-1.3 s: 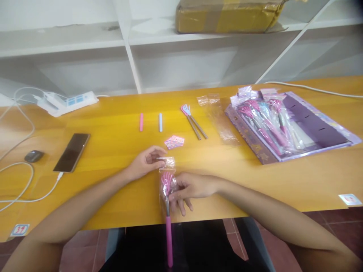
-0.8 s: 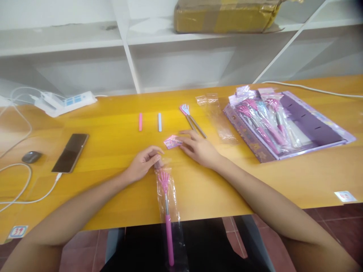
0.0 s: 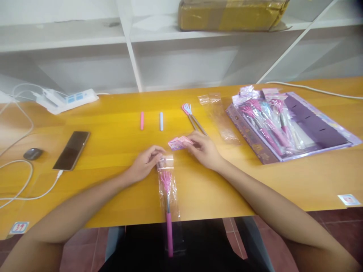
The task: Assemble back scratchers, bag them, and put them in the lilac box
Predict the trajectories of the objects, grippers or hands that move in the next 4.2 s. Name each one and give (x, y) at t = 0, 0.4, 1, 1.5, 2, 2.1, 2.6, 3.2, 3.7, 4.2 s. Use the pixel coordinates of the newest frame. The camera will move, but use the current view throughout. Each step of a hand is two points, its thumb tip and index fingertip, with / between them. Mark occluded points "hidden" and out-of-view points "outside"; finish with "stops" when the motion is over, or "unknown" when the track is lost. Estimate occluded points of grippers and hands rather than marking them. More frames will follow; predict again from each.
small pink label card: (175, 144) (172, 151) (173, 147) (172, 149) (171, 152) (170, 153) (169, 159) stops
left hand: (162, 155)/(163, 154) (161, 154)/(160, 156) (157, 152)/(168, 150) (153, 149)/(168, 149) (151, 148)/(168, 150) (151, 148)/(168, 150) (152, 149)/(171, 150) (152, 148)/(171, 149) (152, 148)/(171, 149) (161, 158)/(171, 164)
right hand: (184, 143)/(182, 145) (178, 155)/(178, 153) (180, 149)/(182, 148) (180, 152)/(181, 150) (179, 154)/(177, 152) (179, 155)/(175, 152) (179, 157)/(171, 154) (177, 161)/(169, 156) (179, 159)/(173, 158) (182, 153)/(171, 151)

